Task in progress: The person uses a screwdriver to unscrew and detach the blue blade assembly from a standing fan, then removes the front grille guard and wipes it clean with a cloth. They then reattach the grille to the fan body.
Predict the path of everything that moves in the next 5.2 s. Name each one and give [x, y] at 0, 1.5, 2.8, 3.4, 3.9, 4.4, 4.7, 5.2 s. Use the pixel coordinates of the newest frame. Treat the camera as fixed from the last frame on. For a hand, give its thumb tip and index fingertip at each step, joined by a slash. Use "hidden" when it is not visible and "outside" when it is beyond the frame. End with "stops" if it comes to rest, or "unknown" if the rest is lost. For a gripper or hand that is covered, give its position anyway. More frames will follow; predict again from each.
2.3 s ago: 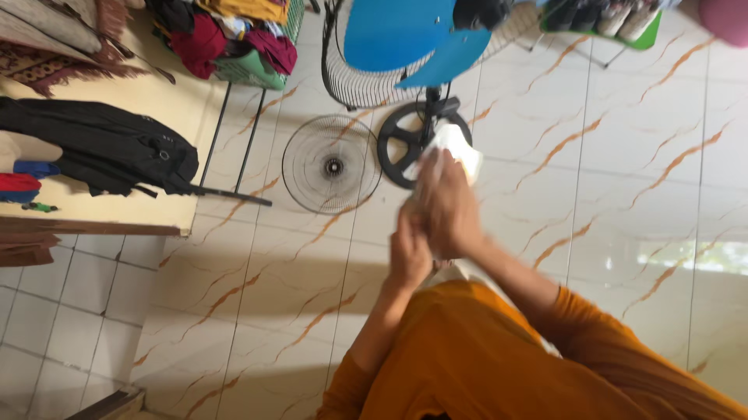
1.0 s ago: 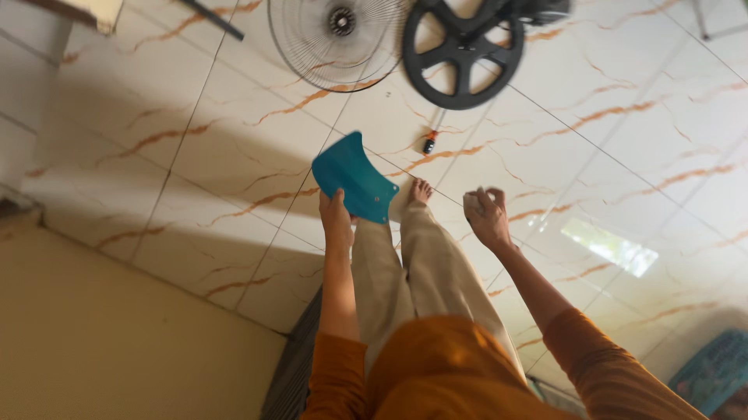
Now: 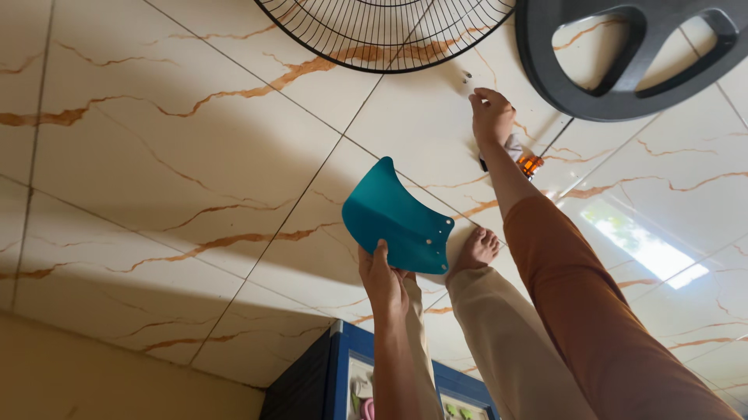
blue fan blade: [395, 222] hidden [415, 301] [463, 350] hidden hidden hidden hidden
orange and black screwdriver: [532, 165] [532, 165] [532, 165] [576, 271] hidden hidden hidden hidden

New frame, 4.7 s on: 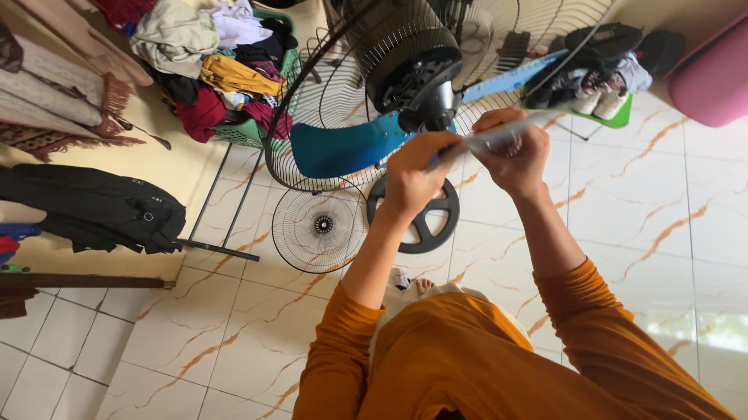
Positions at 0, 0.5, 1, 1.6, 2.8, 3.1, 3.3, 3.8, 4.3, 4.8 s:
blue fan blade: [497, 135] [504, 154] [533, 103] [492, 49] [432, 58] [440, 61] [452, 62] [474, 57] [484, 39] [483, 38]
orange and black screwdriver: [510, 142] hidden hidden [503, 113] [495, 162] [500, 164] [504, 167] [518, 167] [525, 154] [526, 161]
left hand: [459, 148]/[453, 138] [445, 137]/[438, 123] [451, 135]/[449, 117] [452, 122]/[445, 108] [421, 108]/[414, 105] [424, 112]/[417, 109] [428, 114]/[420, 104] [435, 119]/[429, 104] [442, 108]/[434, 100] [447, 112]/[438, 113]
right hand: [470, 145]/[483, 132] [470, 132]/[484, 125] [490, 116]/[508, 98] [470, 122]/[500, 101] [502, 184]/[508, 152] [508, 185]/[512, 154] [518, 186]/[510, 163] [523, 191]/[543, 162] [534, 186]/[555, 153] [531, 193]/[561, 165]

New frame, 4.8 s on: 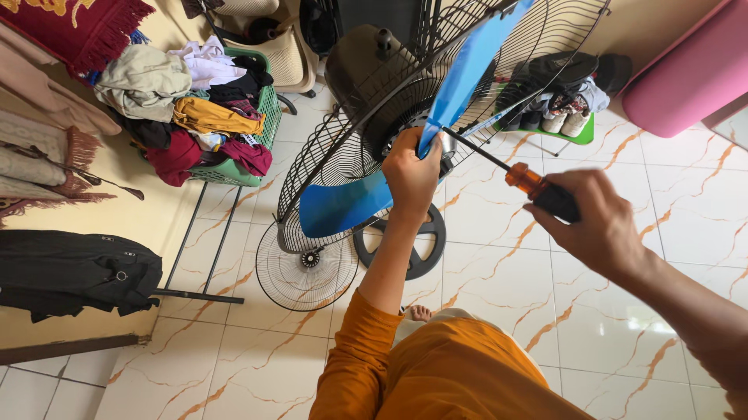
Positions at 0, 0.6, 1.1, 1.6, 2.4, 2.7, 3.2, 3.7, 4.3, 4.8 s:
blue fan blade: [471, 64] [449, 75] [437, 77] [439, 75] [424, 89] [420, 90] [412, 71] [418, 105] stops
orange and black screwdriver: [524, 178] [513, 175] [508, 175] [507, 173] [497, 185] [494, 183] [486, 170] [505, 254] [434, 330] [406, 311]
left hand: [439, 135]/[431, 137] [427, 136]/[422, 141] [421, 136]/[414, 140] [420, 135]/[413, 140] [414, 144]/[407, 145] [411, 144]/[405, 145] [404, 133]/[396, 135] [381, 203]/[360, 186] [335, 377]/[336, 368] [365, 371]/[367, 364]
right hand: [532, 209]/[558, 180] [531, 204]/[551, 175] [531, 211]/[535, 175] [542, 172]/[523, 176] [508, 211]/[521, 179] [510, 200]/[513, 175] [517, 164]/[495, 187] [495, 267]/[491, 256] [415, 330]/[424, 337] [393, 313]/[394, 313]

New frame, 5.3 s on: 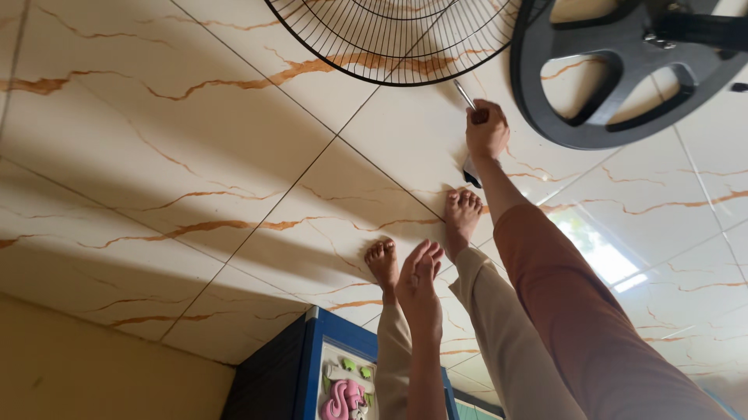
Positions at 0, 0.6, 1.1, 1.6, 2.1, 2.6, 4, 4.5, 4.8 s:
orange and black screwdriver: [479, 114] [489, 139] outside outside hidden hidden hidden hidden hidden
left hand: [427, 259]/[428, 243] [428, 273]/[429, 255] [464, 400]/[525, 389] outside unknown
right hand: [468, 103]/[477, 97] [476, 126]/[483, 135] outside outside unknown

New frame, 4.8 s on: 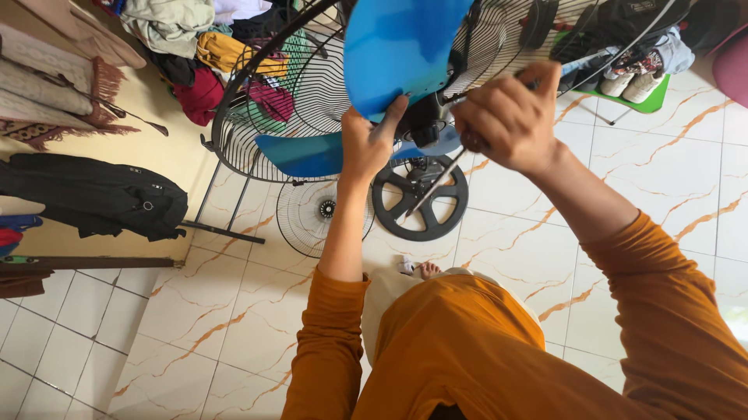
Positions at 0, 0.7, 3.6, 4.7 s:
blue fan blade: [400, 49] [339, 69] [360, 77] [373, 66]
orange and black screwdriver: [472, 142] [454, 192] [500, 72] [456, 134]
left hand: [405, 99]/[402, 95] [380, 97]/[384, 103] [399, 119]/[393, 124] [412, 115]/[408, 110]
right hand: [463, 106]/[461, 105] [440, 163]/[439, 163] [483, 54]/[507, 70] [424, 145]/[444, 71]

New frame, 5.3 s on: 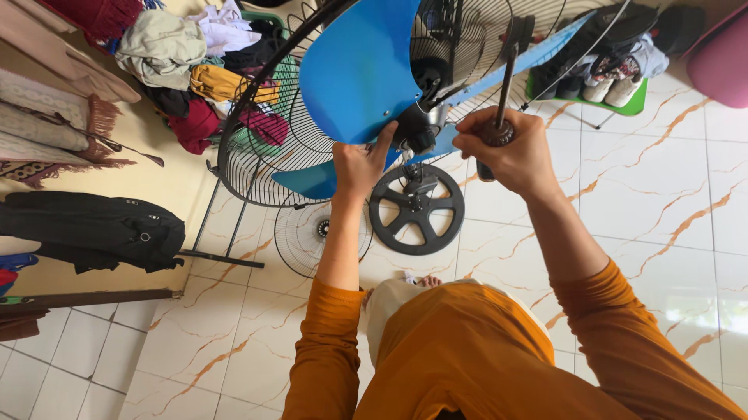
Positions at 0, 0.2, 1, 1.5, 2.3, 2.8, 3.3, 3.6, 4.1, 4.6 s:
blue fan blade: [356, 70] [390, 55] [393, 55] [383, 51] [421, 44] [462, 21] [461, 21] [462, 12] [455, 7] [434, 6]
orange and black screwdriver: [497, 131] [515, 114] [463, 75] [480, 32] [537, 95] [493, 99] [489, 92] [477, 87] [477, 82] [476, 61]
left hand: [392, 122]/[387, 119] [400, 120]/[393, 117] [405, 113]/[395, 108] [404, 115]/[394, 106] [419, 120]/[407, 116] [434, 104]/[423, 102] [432, 105]/[420, 104] [429, 104]/[419, 100] [426, 100]/[419, 95] [423, 96]/[412, 79]
right hand: [461, 137]/[465, 129] [471, 126]/[466, 106] outside/[469, 2] outside [489, 99]/[498, 90] [481, 92]/[479, 87] [477, 80]/[478, 79] [472, 78]/[468, 74] [469, 75]/[464, 70] [453, 68]/[460, 36]

